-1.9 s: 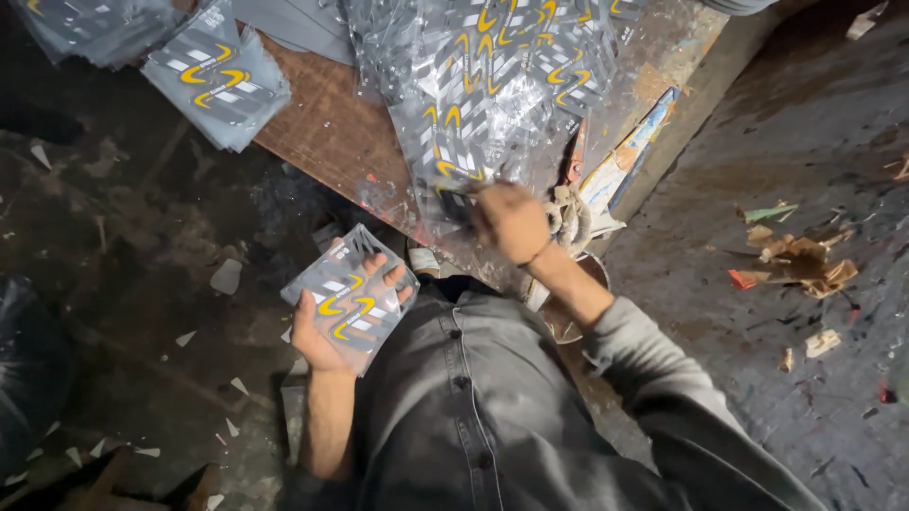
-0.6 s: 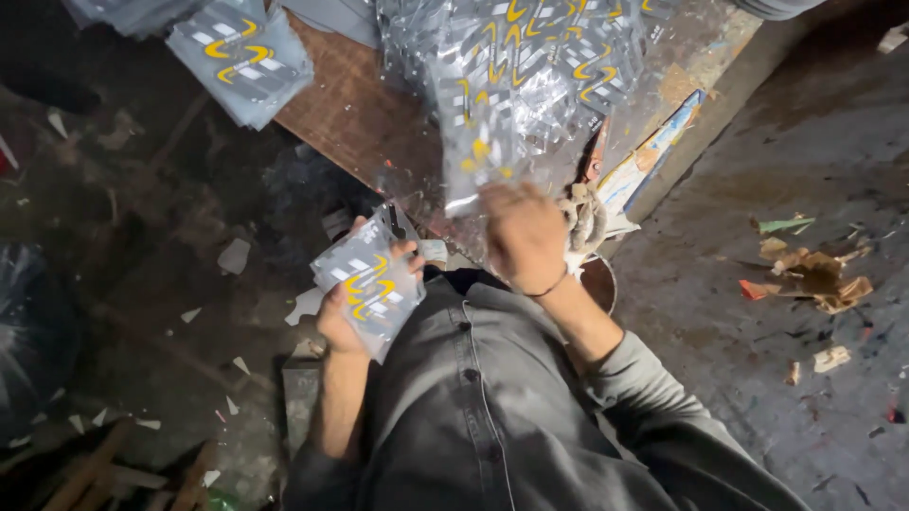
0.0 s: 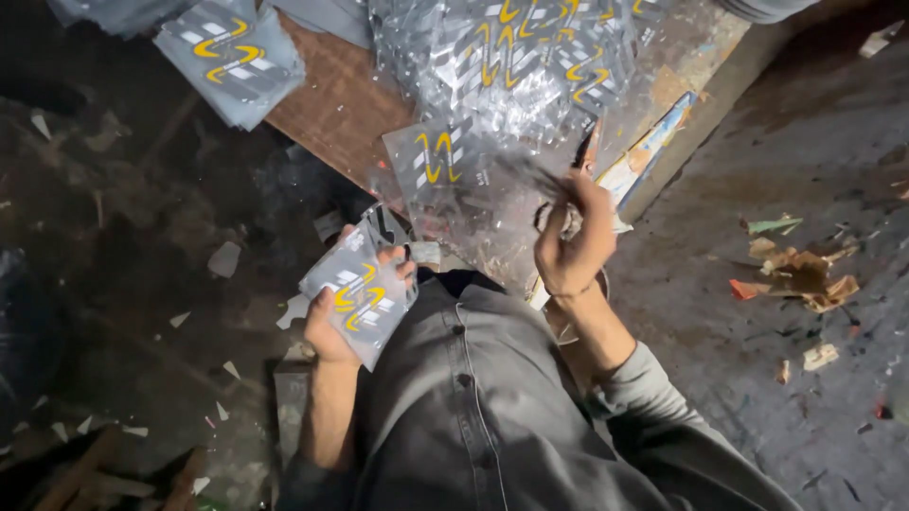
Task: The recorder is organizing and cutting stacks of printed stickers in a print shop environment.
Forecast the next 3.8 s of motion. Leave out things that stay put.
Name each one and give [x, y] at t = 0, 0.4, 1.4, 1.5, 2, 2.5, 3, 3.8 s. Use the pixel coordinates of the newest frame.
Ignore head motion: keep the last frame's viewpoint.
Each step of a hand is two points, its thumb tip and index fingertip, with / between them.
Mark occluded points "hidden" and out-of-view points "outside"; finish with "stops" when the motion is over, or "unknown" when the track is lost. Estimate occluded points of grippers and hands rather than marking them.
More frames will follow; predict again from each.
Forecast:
single printed sticker sheet: [528, 173] [417, 246] hidden hidden hidden hidden hidden hidden
single printed sticker sheet: [438, 159] [438, 159] [375, 280] [371, 285] [359, 302] [352, 298] hidden hidden
single printed sticker sheet: hidden hidden hidden hidden [499, 29] [439, 175] [352, 294] hidden
left hand: [322, 288]/[356, 223] [333, 289]/[369, 218] [318, 289]/[361, 228] [315, 289]/[359, 228] [304, 313]/[321, 284] [292, 302]/[353, 229] [295, 290]/[347, 220] [296, 287]/[338, 226]
right hand: [552, 207]/[548, 187] [429, 345]/[411, 312] [435, 331]/[396, 304] [445, 335]/[404, 314] [439, 55]/outside [468, 223]/[445, 184] [472, 206]/[457, 190] [508, 229]/[498, 207]

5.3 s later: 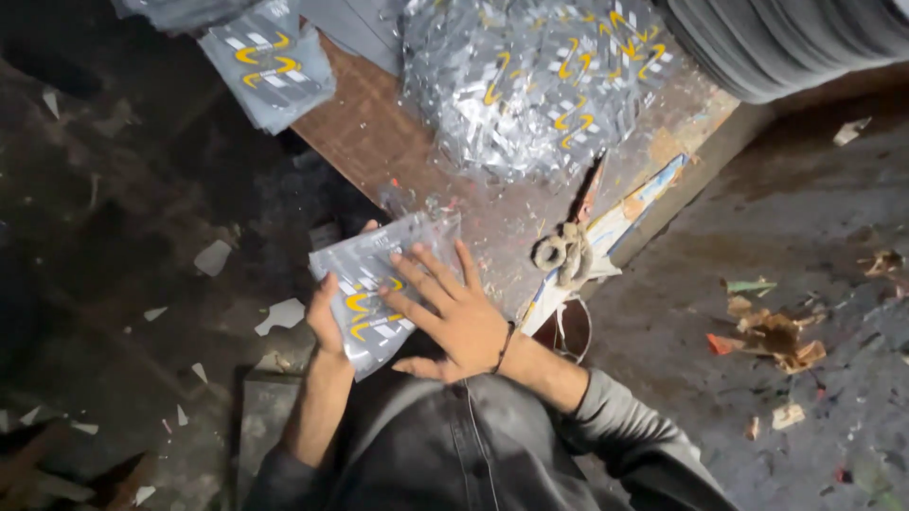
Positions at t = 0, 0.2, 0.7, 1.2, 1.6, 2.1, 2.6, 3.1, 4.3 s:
stack of grey and yellow printed stickers: [372, 295] [370, 296] [372, 302] [376, 315] [354, 309] [361, 292] [344, 305] [361, 291] [397, 287]
loose bunch of printed stickers: hidden hidden hidden hidden [539, 109] [472, 181] [461, 181] stops
left hand: [328, 274]/[373, 230] [332, 285]/[378, 232] [308, 308]/[388, 230] [351, 334]/[396, 237] [316, 319]/[328, 284] [327, 293]/[364, 233] [307, 313]/[317, 290] [329, 300]/[363, 238] [383, 278]/[387, 222]
right hand: [397, 364]/[384, 289] [385, 357]/[369, 281] [442, 280]/[434, 237] [426, 238]/[431, 206] [507, 95]/[556, 45] [491, 232]/[470, 198] [574, 119]/[552, 76] [491, 229]/[493, 204] [458, 313]/[447, 290]

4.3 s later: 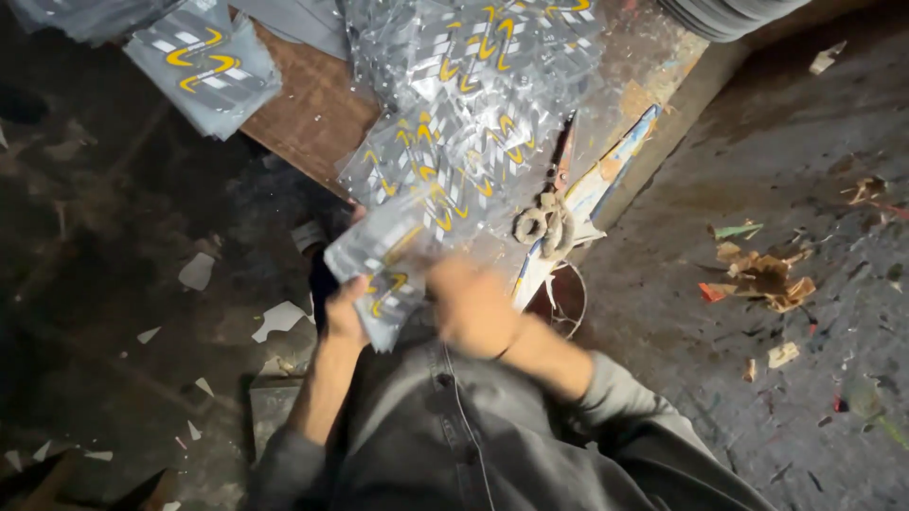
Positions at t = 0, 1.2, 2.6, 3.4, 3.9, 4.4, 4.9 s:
stack of grey and yellow printed stickers: [379, 281] [356, 300] [353, 311] [365, 300] [342, 312] [359, 297] [338, 307]
left hand: [363, 273]/[364, 214] [305, 313]/[348, 245] [302, 306]/[345, 235] [339, 306]/[346, 229] [299, 319]/[325, 244] [333, 296]/[377, 241] [299, 310]/[316, 239]
right hand: [445, 302]/[431, 279] [387, 367]/[324, 258] [529, 135]/[523, 113] [437, 308]/[418, 277] [409, 246]/[421, 209] [401, 360]/[385, 340] [499, 220]/[489, 206]

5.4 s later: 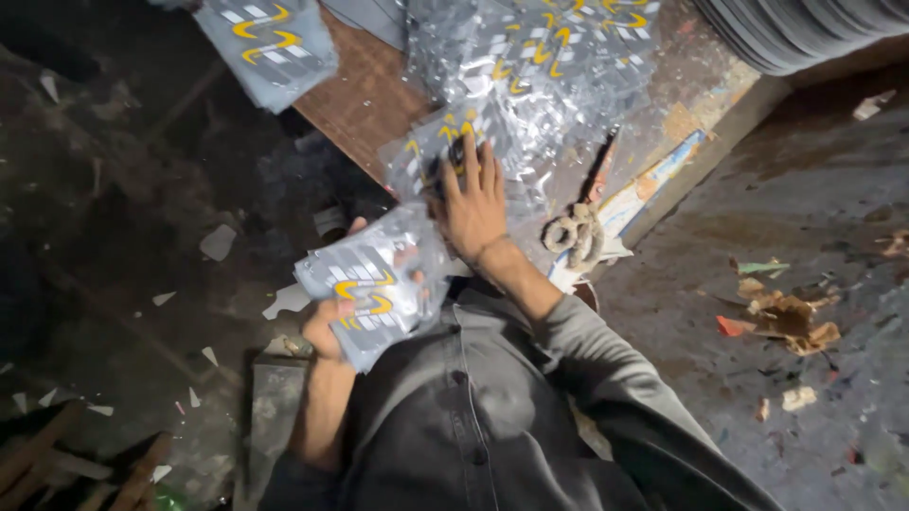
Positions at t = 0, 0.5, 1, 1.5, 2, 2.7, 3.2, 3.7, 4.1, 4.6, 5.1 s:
stack of grey and yellow printed stickers: [369, 290] [354, 277] [370, 290] [354, 281] [355, 279] [381, 287] [403, 287] [482, 215] [501, 195] [407, 242] [271, 219]
large scissors with cloth-wrapped handles: [587, 210] [587, 210] [587, 210] [587, 210] [587, 210] [587, 210] [587, 210] [587, 210] [587, 210] [607, 201] [447, 302]
left hand: [345, 304]/[358, 217] [277, 280]/[341, 212] [320, 289]/[378, 212] [323, 300]/[344, 209] [308, 280]/[340, 208] [316, 277]/[379, 219] [383, 306]/[409, 212] [477, 232]/[469, 200] [474, 212]/[466, 199] [396, 241]/[394, 233] [261, 208]/[254, 192]
right hand: [434, 196]/[445, 155] [467, 224]/[456, 187] [431, 223]/[428, 221] [468, 206]/[463, 181] [492, 240]/[491, 197] [423, 244]/[431, 221] [460, 268]/[438, 200] [518, 217]/[528, 195] [528, 225]/[570, 177] [580, 234]/[598, 240] [476, 324]/[443, 324]

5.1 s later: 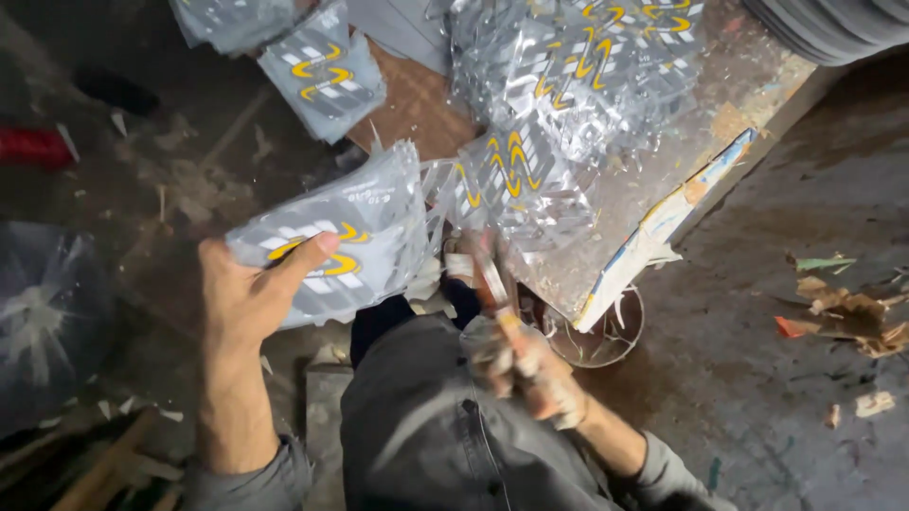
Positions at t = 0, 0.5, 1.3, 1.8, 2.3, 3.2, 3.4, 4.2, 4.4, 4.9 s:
stack of grey and yellow printed stickers: [337, 244] [159, 351] [111, 415] [130, 426] [124, 435] [184, 413] [191, 411] [97, 393] outside outside
large scissors with cloth-wrapped handles: [506, 321] [295, 334] [264, 368] [328, 344] [357, 328] [328, 369] [378, 351] [397, 297] [338, 366] [254, 433]
left hand: [328, 235]/[321, 219] [154, 347]/[150, 321] [109, 416]/[101, 394] [120, 427]/[119, 412] [124, 431]/[115, 409] [175, 436]/[157, 392] [175, 432]/[162, 395] [85, 397]/[71, 382] outside outside
right hand: [526, 340]/[489, 339] [302, 441]/[282, 343] [245, 415]/[232, 365] [338, 337]/[318, 334] [373, 291]/[362, 324] [345, 444]/[311, 359] [396, 290]/[372, 341] [357, 364]/[348, 327] [352, 458]/[332, 357] outside/[241, 442]

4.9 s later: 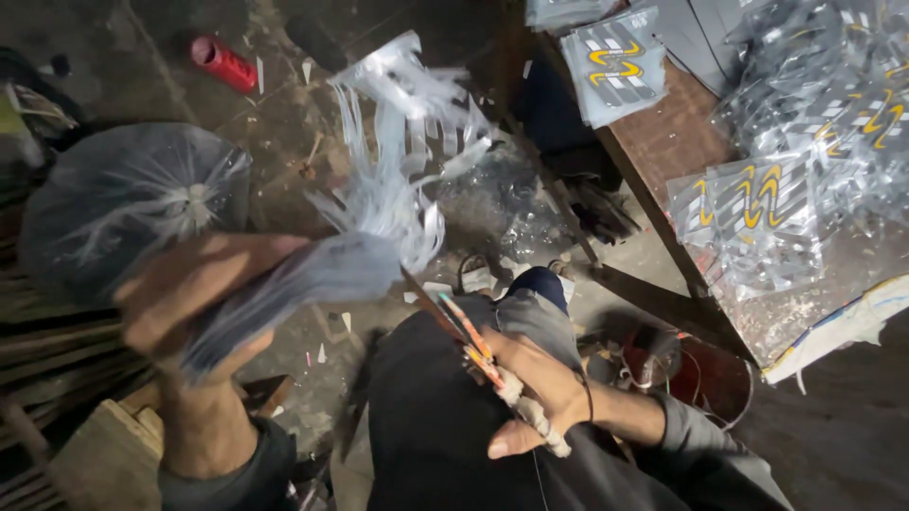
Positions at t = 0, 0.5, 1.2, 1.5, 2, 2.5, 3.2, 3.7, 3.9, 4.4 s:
stack of grey and yellow printed stickers: [295, 295] [328, 379] [403, 332] [397, 324] [407, 328] [445, 326] [251, 172] [289, 192] [310, 189] [398, 196]
large scissors with cloth-wrapped handles: [480, 358] [470, 359] [514, 365] [526, 338] [523, 349] [523, 360] [501, 367] [441, 320] [454, 314] [502, 280]
left hand: [279, 270]/[277, 241] [330, 393]/[330, 331] [397, 314]/[395, 291] [374, 325]/[366, 274] [402, 347]/[361, 281] [419, 334]/[410, 292] [250, 171]/[254, 157] [281, 168]/[276, 157] [312, 171]/[306, 161] [376, 177]/[359, 161]
right hand: [499, 453]/[464, 361] [466, 442]/[461, 365] [478, 393]/[465, 323] [489, 374]/[482, 315] [503, 347]/[502, 307] [515, 334]/[525, 315] [518, 466]/[481, 391] [417, 427]/[411, 329] [412, 371]/[434, 329] [449, 328]/[477, 326]

